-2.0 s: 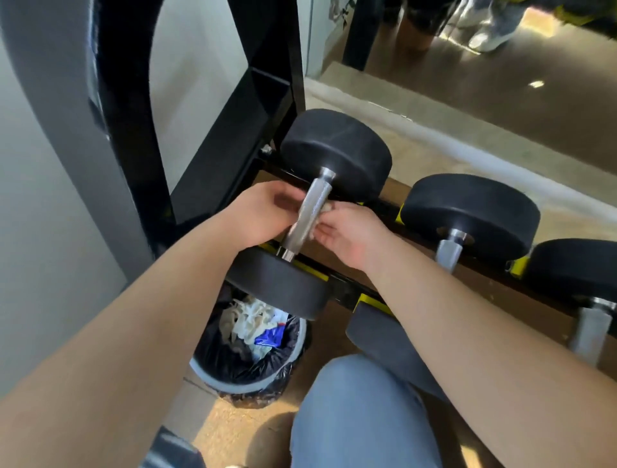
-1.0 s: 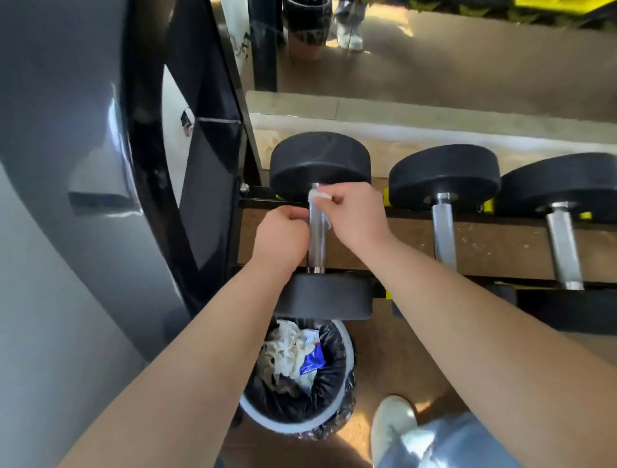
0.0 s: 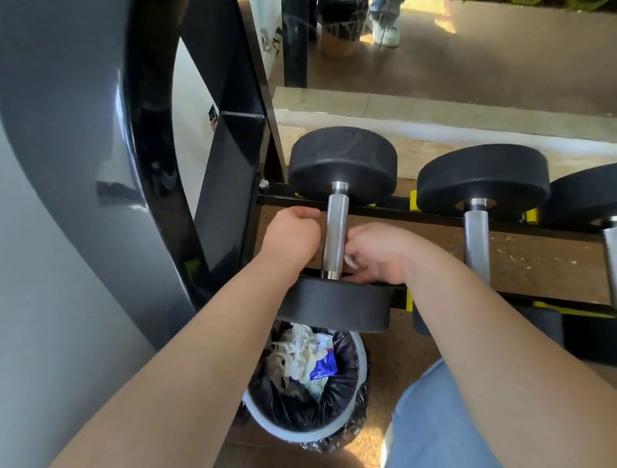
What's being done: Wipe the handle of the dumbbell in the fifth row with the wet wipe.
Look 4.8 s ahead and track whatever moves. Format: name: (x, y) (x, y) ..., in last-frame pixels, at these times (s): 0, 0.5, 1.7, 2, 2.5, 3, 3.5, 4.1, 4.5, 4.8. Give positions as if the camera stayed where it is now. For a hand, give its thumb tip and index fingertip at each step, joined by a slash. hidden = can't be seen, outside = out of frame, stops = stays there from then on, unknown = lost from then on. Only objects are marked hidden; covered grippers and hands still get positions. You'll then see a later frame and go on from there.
white wet wipe: (350, 261) (340, 247) (340, 222) (329, 239) (337, 247) (332, 251) (327, 254) (327, 234) (321, 231) (317, 238)
left hand: (310, 232)/(324, 218) (326, 234)/(332, 232) (351, 210)/(347, 203) (342, 240)/(332, 229) (346, 250)/(348, 249) (352, 258)/(350, 261) (318, 240)/(318, 242) (320, 233)/(330, 233) (325, 231)/(332, 226) (326, 241)/(333, 234)
right hand: (348, 255)/(328, 249) (351, 230)/(331, 225) (367, 236)/(360, 231) (363, 236)/(357, 230) (356, 236)/(355, 233) (365, 236)/(360, 231) (359, 225)/(358, 232) (354, 219)/(347, 231) stops

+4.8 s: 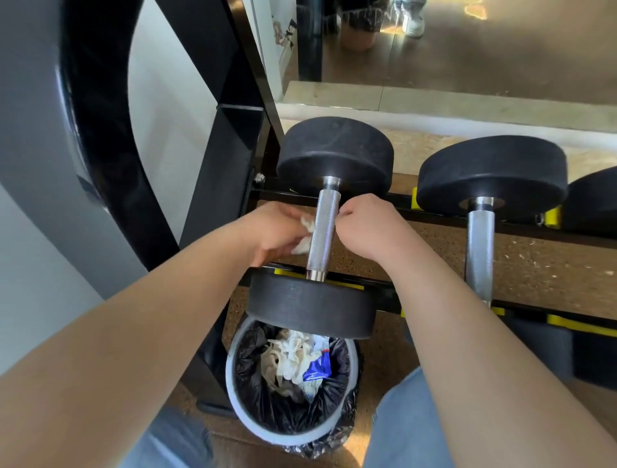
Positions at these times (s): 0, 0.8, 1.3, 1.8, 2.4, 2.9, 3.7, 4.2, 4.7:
white wet wipe: (306, 234) (305, 247) (313, 253) (330, 260) (327, 225) (340, 232) (327, 212) (343, 237) (346, 209)
left hand: (314, 239)/(323, 232) (312, 247)/(326, 231) (315, 258)/(308, 251) (323, 271)/(322, 264) (309, 209)/(316, 206) (308, 208)/(316, 208) (307, 214)/(315, 213) (305, 215)/(314, 214) (301, 217)/(315, 215)
right hand: (346, 219)/(339, 233) (357, 227)/(348, 232) (354, 219)/(339, 225) (352, 227)/(334, 216) (335, 239)/(332, 249) (343, 248)/(335, 245) (327, 207)/(325, 201) (343, 240)/(323, 227) (345, 212)/(335, 195)

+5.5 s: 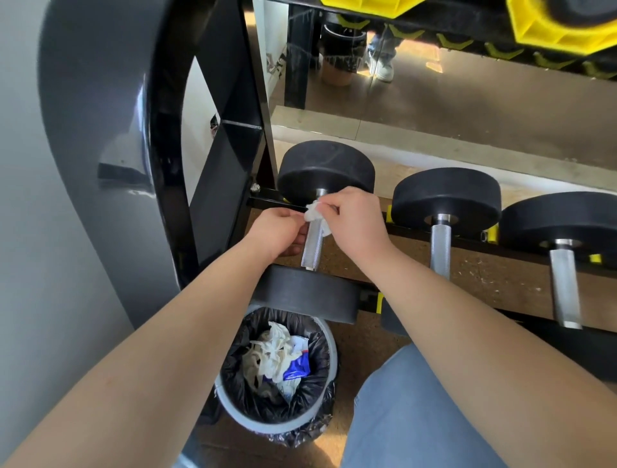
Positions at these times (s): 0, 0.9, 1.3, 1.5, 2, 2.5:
white wet wipe: (317, 215) (309, 237) (244, 281) (228, 328) (257, 365) (264, 355)
left hand: (300, 217)/(310, 219) (297, 217)/(306, 213) (235, 267)/(231, 260) (222, 318)/(228, 311) (253, 367)/(255, 357) (255, 343)/(262, 326)
right hand: (323, 202)/(315, 206) (302, 222)/(302, 212) (251, 289)/(231, 254) (229, 321)/(228, 312) (263, 361)/(259, 351) (270, 343)/(274, 323)

